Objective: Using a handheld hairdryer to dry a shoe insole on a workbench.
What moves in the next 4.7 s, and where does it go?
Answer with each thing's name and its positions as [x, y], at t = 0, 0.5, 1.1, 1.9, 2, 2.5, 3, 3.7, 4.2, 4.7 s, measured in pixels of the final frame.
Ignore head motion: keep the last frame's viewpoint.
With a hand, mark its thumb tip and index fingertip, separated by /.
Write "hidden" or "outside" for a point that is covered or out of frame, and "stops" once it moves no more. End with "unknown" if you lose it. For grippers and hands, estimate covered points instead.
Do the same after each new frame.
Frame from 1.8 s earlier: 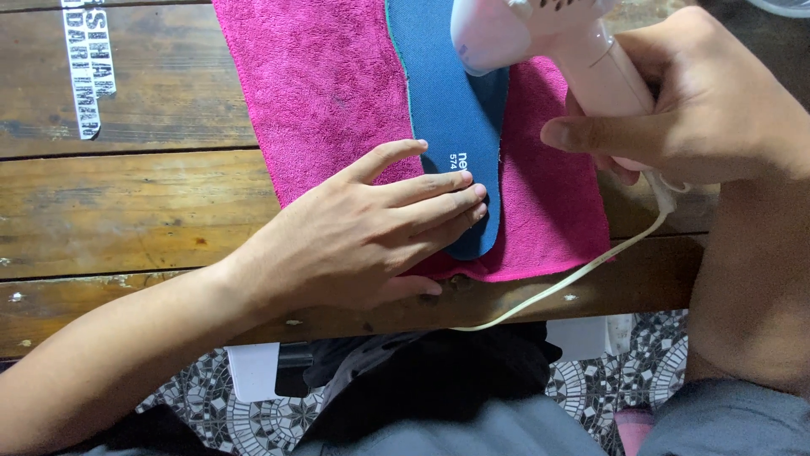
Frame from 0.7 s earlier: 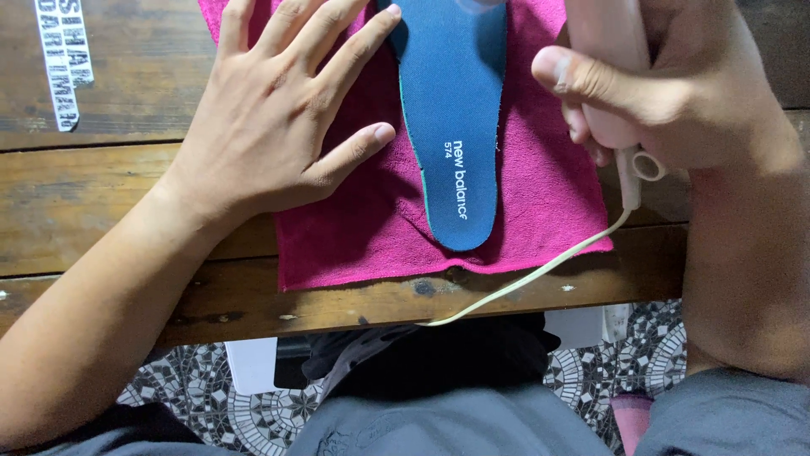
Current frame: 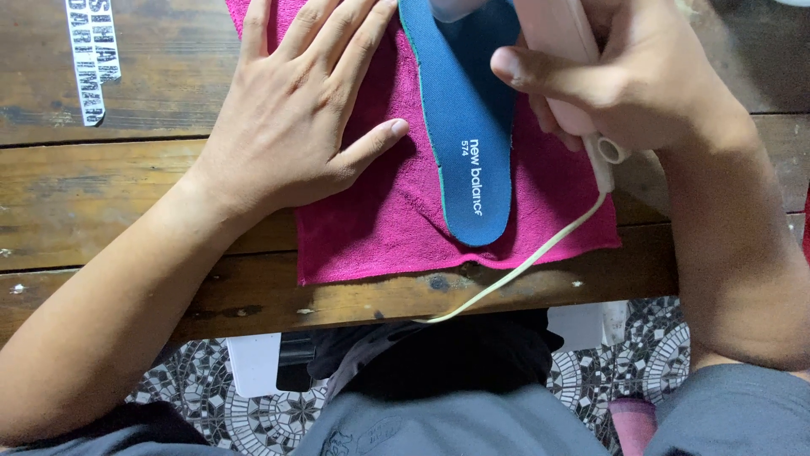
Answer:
pale pink hairdryer: [547, 25] [552, 65] outside outside outside outside outside outside outside outside
right hand: [494, 65]/[553, 91] [477, 16]/[536, 76] [499, 45]/[555, 78] [486, 63]/[538, 81] [479, 52]/[527, 74] [461, 58]/[505, 78] [477, 30]/[518, 77] [455, 24]/[498, 59] outside/[508, 37] [470, 5]/[517, 45]

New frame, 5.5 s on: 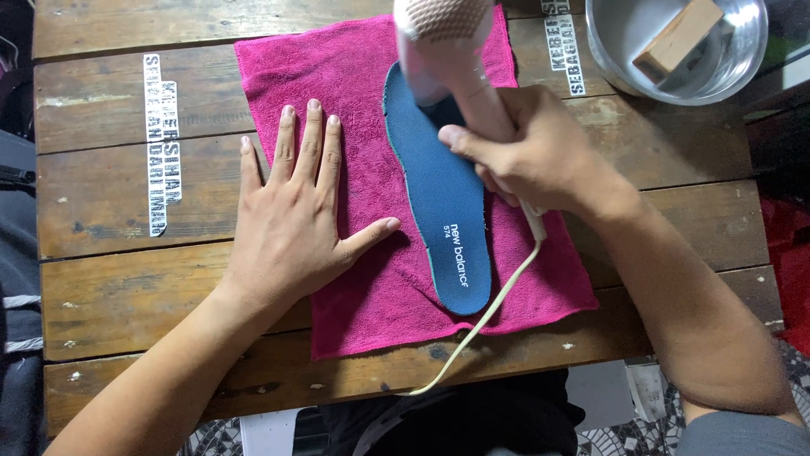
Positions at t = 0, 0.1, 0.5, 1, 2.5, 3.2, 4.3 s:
pale pink hairdryer: [453, 61] [464, 71] [459, 63] [456, 63] [471, 104] [477, 87] [470, 81]
right hand: [442, 141]/[481, 167] [452, 153]/[498, 179] [444, 141]/[485, 169] [444, 140]/[488, 164] [455, 166]/[510, 188] [461, 156]/[509, 179] [459, 167]/[510, 184]

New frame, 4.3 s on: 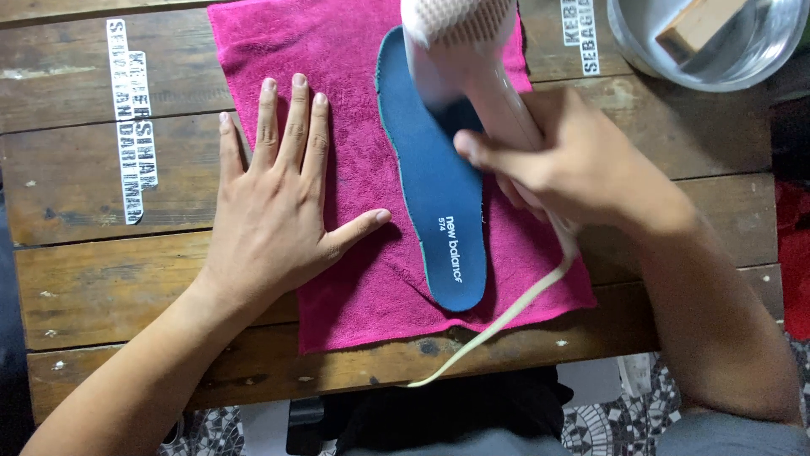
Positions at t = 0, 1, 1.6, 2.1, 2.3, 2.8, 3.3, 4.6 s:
pale pink hairdryer: [471, 61] [509, 104] [518, 155] [513, 189] [514, 241] [499, 221] [509, 281] [481, 294]
left hand: [393, 217]/[320, 93] [417, 269]/[397, 148] [411, 281]/[366, 138] [416, 278]/[361, 140] [415, 275]/[363, 139] [410, 272]/[362, 141] [409, 271]/[364, 139] [403, 266]/[366, 143]
right hand: [456, 158]/[511, 179] [510, 196]/[581, 226] [527, 256]/[587, 258] [532, 290]/[597, 280] [547, 329]/[595, 311] [531, 325]/[582, 305] [561, 362]/[600, 337] [539, 363]/[567, 335]

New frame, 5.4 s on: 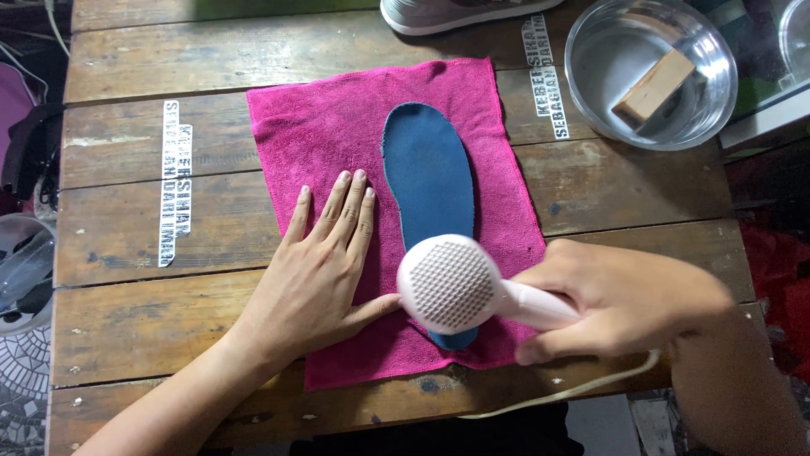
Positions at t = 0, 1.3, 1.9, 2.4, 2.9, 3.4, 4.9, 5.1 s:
pale pink hairdryer: [473, 289] [503, 235] [486, 219] [460, 234] [460, 251] [464, 225] [466, 246] [460, 291]
blue New Balance insole: [435, 218] [435, 218] [435, 218] [435, 218] [439, 208] [90, 50] [182, 150] [182, 150]
grey New Balance sneaker: [462, 11] hidden hidden hidden hidden hidden hidden [448, 136]
left hand: [411, 301]/[376, 191] [418, 298]/[377, 183] [416, 299]/[379, 184] [366, 196]/[362, 177] [416, 130]/[400, 86] [75, 95]/[82, 85] [262, 86]/[219, 67] [328, 118]/[283, 102]
right hand: [511, 360]/[538, 341] [522, 312]/[563, 291] [502, 297]/[547, 282] [494, 317]/[533, 303] [497, 329]/[543, 305] [496, 308]/[549, 293] [502, 324]/[560, 302] [516, 362]/[551, 338]

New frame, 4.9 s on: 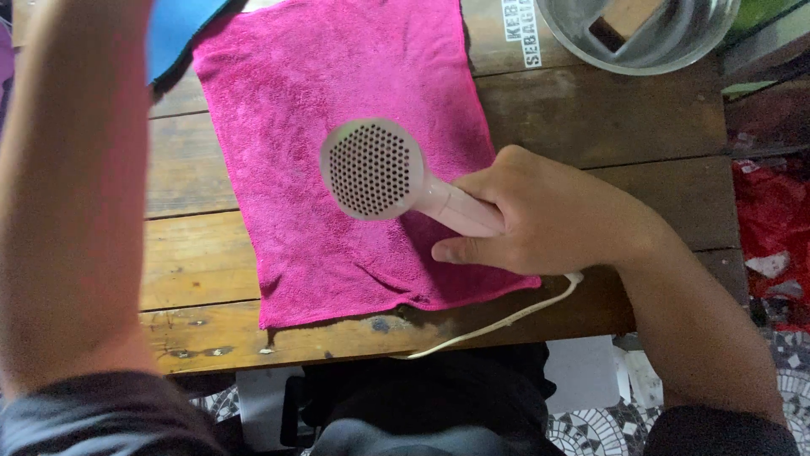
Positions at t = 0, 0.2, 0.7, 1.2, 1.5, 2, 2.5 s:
pale pink hairdryer: [397, 182] [392, 230] [502, 96] [485, 116] [453, 157] [424, 172] [389, 191]
grey New Balance sneaker: hidden [338, 41] [336, 98] [325, 92] [331, 86] [331, 84] [336, 80]
left hand: [188, 15]/outside [253, 48]/[201, 30] [272, 117]/[237, 91] [321, 184]/[204, 54] [314, 175]/[228, 70] [312, 172]/[230, 75] [314, 166]/[230, 73]
right hand: [434, 263]/[495, 240] [445, 300]/[482, 277] [487, 210]/[519, 210] [468, 209]/[491, 202] [437, 232]/[462, 230] [411, 249]/[444, 242] [397, 254]/[458, 253]

